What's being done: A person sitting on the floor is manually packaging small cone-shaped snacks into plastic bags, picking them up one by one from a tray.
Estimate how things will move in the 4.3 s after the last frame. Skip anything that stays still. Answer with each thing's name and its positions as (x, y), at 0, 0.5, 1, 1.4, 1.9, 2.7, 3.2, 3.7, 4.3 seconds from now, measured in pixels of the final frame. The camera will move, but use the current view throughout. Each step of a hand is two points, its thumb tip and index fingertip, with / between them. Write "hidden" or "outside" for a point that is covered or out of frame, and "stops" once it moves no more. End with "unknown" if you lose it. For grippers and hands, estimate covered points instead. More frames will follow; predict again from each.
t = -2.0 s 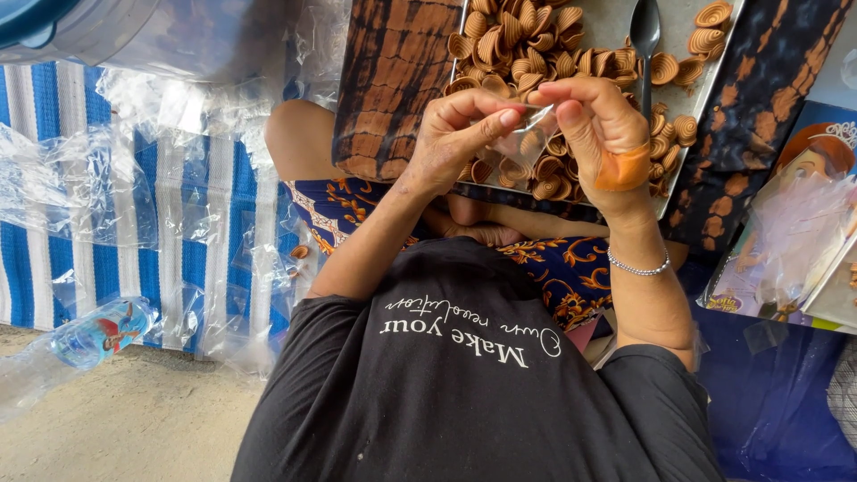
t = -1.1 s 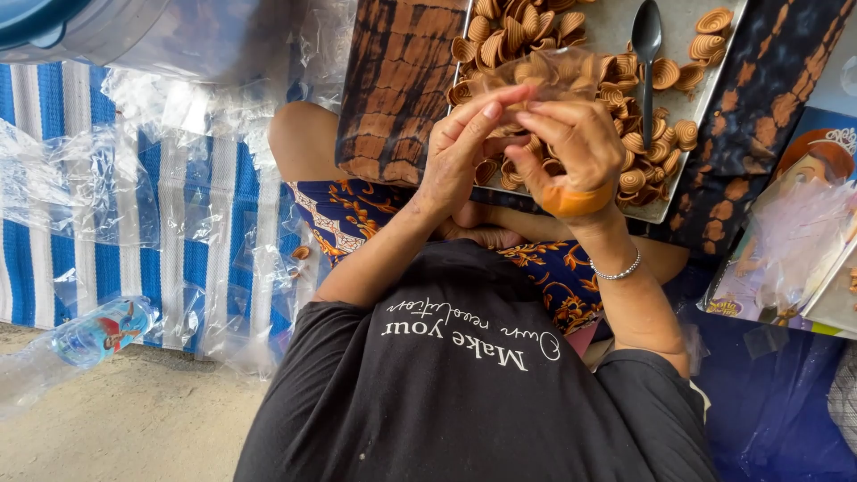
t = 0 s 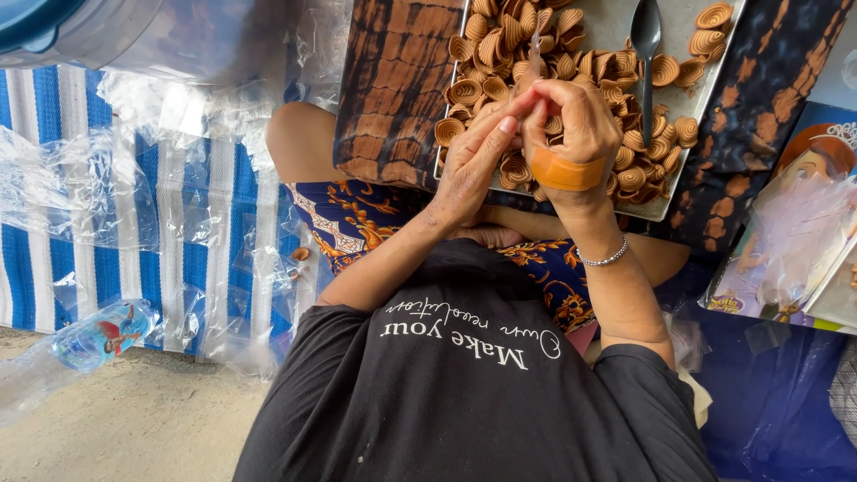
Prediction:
small clear plastic bag: (534, 63) (509, 77) (513, 89) (513, 102) (513, 106) (499, 101) (493, 117) (507, 121) (515, 83)
left hand: (511, 122)/(532, 93) (508, 118)/(522, 109) (516, 130)/(524, 126) (503, 120)/(541, 80) (507, 103)/(513, 48) (519, 120)/(499, 48) (512, 143)/(491, 49) (492, 117)/(525, 79) (515, 124)/(523, 74)
right hand: (547, 96)/(538, 87) (523, 112)/(526, 98) (554, 95)/(548, 98) (524, 122)/(535, 117) (523, 118)/(538, 116) (549, 131)/(513, 103) (529, 150)/(510, 112) (524, 137)/(525, 135) (557, 130)/(524, 92)

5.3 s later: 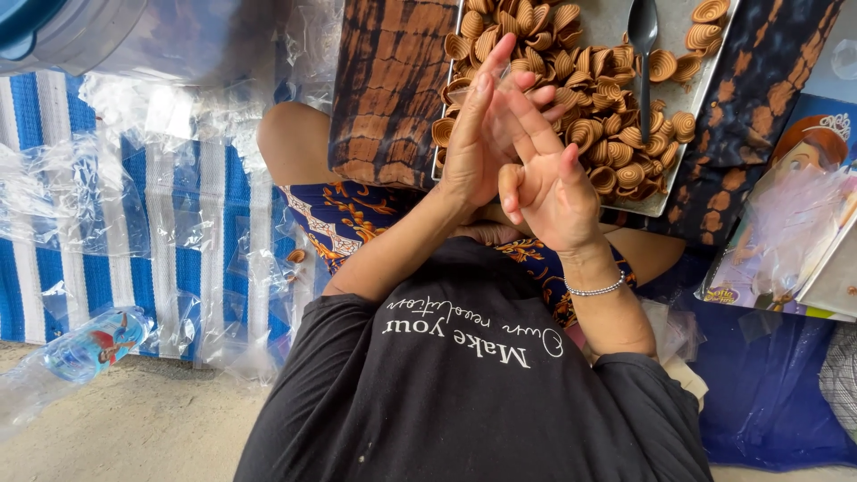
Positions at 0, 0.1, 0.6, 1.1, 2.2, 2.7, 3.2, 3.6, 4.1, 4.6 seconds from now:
small clear plastic bag: (506, 102) (506, 104) (462, 79) (472, 64) (467, 56) (494, 54) (527, 63) (505, 53) (483, 53) (499, 56)
black plastic spoon: (644, 54) (644, 54) (647, 51) (641, 42) (629, 78) (661, 82) (563, 56) (621, 8) (603, 63) (643, 48)
left hand: (485, 76)/(511, 36) (477, 62)/(514, 35) (435, 25)/(479, 3) (441, 14)/outside (439, 8)/outside (469, 6)/outside (489, 26)/outside (468, 15)/outside (446, 10)/outside (466, 10)/outside
right hand: (576, 143)/(510, 93) (569, 159)/(520, 110) (657, 65)/(664, 68) (634, 62)/(651, 60) (641, 76)/(635, 72) (682, 86)/(676, 77) (590, 77)/(581, 64) (672, 37)/(662, 40) (627, 63)/(617, 56) (663, 59)/(654, 48)

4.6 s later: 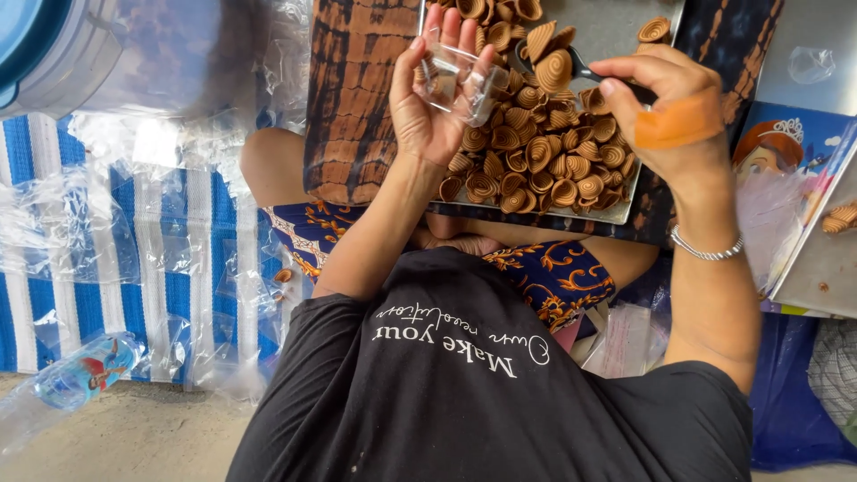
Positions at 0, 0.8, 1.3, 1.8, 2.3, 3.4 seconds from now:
small clear plastic bag: (457, 82) (490, 67) (497, 66) (507, 77) (513, 78) (524, 101)
black plastic spoon: (584, 71) (542, 57) (563, 49) (579, 27) (523, 95) (523, 95)
left hand: (421, 42)/(437, 7) (483, 64)/(485, 12) (496, 78)/(494, 23) (492, 73)/(495, 26) (509, 88)/(498, 30) (503, 95)/(525, 47)
right hand: (603, 81)/(594, 70) (590, 65)/(571, 58) (633, 49)/(610, 54) (635, 51)/(625, 47) (622, 73)/(623, 54) (557, 91)/(558, 86)

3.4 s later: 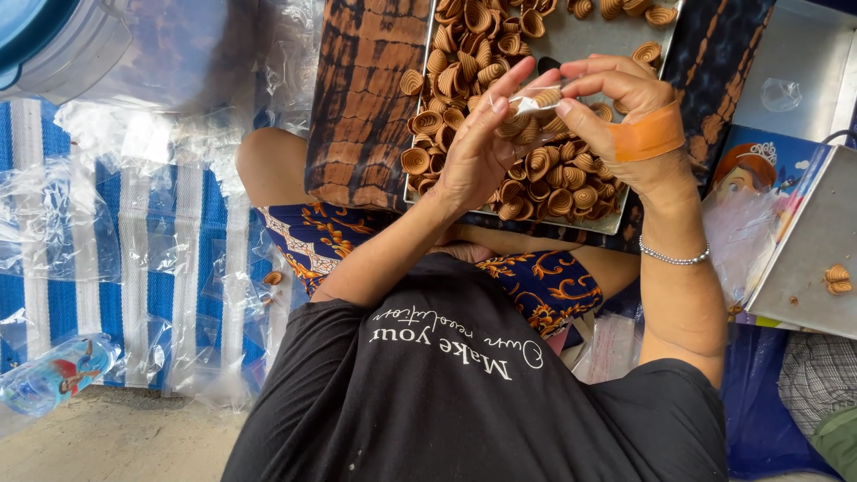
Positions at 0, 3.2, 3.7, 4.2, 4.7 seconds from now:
large clear packet of plastic bags: (292, 70) (290, 70) (343, 72) (348, 84) (340, 97)
left hand: (510, 105)/(530, 61) (253, 68)/(258, 50) (291, 96)/(313, 70) (307, 91)/(324, 87) (300, 83)/(313, 81)
right hand: (561, 104)/(562, 99) (766, 149)/(783, 131) (403, 93)/(425, 22) (412, 114)/(416, 109) (397, 162)/(394, 153)

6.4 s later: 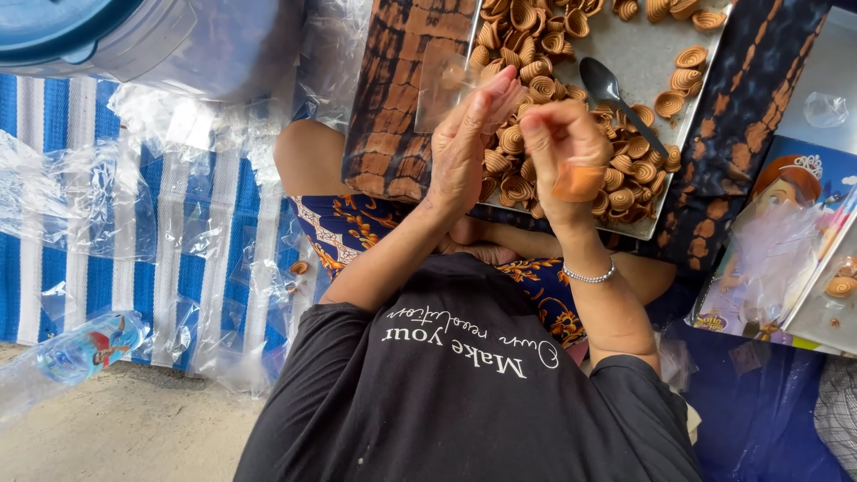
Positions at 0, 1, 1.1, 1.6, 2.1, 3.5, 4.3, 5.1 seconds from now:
black plastic spoon: (616, 99) (616, 99) (616, 99) (616, 99) (603, 84) (492, 141) (609, 77) (580, 91)
small clear plastic bag: (455, 88) (487, 116) (485, 100) (475, 100) (437, 88) (378, 83) (462, 80) (526, 64)
left hand: (486, 102)/(510, 79) (482, 141)/(510, 63) (473, 116)/(496, 49) (441, 67)/(484, 40) (401, 62)/(444, 30) (338, 65)/(370, 25) (438, 49)/(473, 26) (501, 40)/(533, 6)
right hand: (525, 116)/(527, 112) (579, 116)/(500, 88) (571, 118)/(493, 89) (605, 142)/(589, 112) (615, 102)/(626, 97) (522, 134)/(509, 125) (621, 78)/(616, 75) (611, 100)/(602, 83)

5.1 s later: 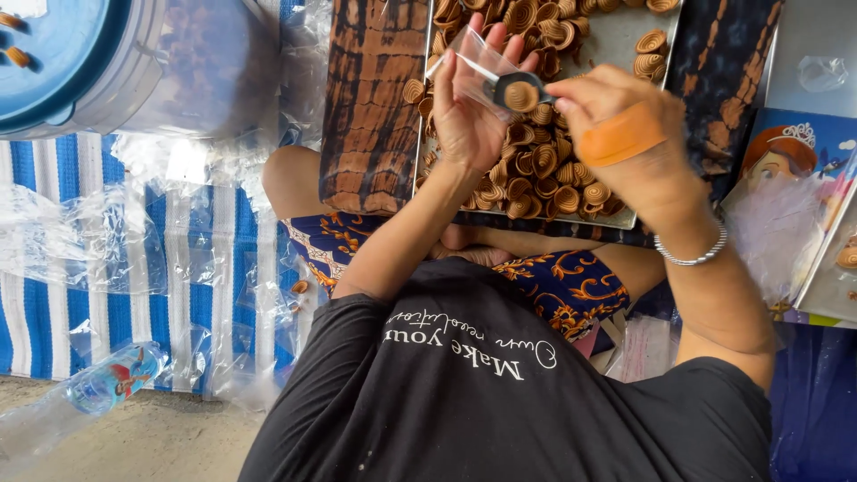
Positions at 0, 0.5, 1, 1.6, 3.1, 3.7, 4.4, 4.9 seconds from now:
black plastic spoon: (533, 94) (631, 30) (569, 54) (563, 97) (558, 43) (597, 69) (544, 62) (632, 29)
small clear plastic bag: (479, 74) (452, 63) (451, 69) (466, 69) (448, 70) (480, 79) (487, 77) (454, 58)
left hand: (449, 54)/(479, 17) (424, 45)/(449, 15) (418, 50)/(437, 19) (431, 55)/(451, 18) (422, 62)/(439, 29) (455, 69)/(473, 38) (464, 80)/(480, 46) (436, 71)/(443, 34)
right hand: (561, 100)/(550, 85) (669, 47)/(650, 31) (586, 64)/(576, 51) (590, 104)/(577, 90) (577, 51)/(564, 42) (624, 74)/(609, 60) (595, 64)/(572, 68) (666, 44)/(652, 28)

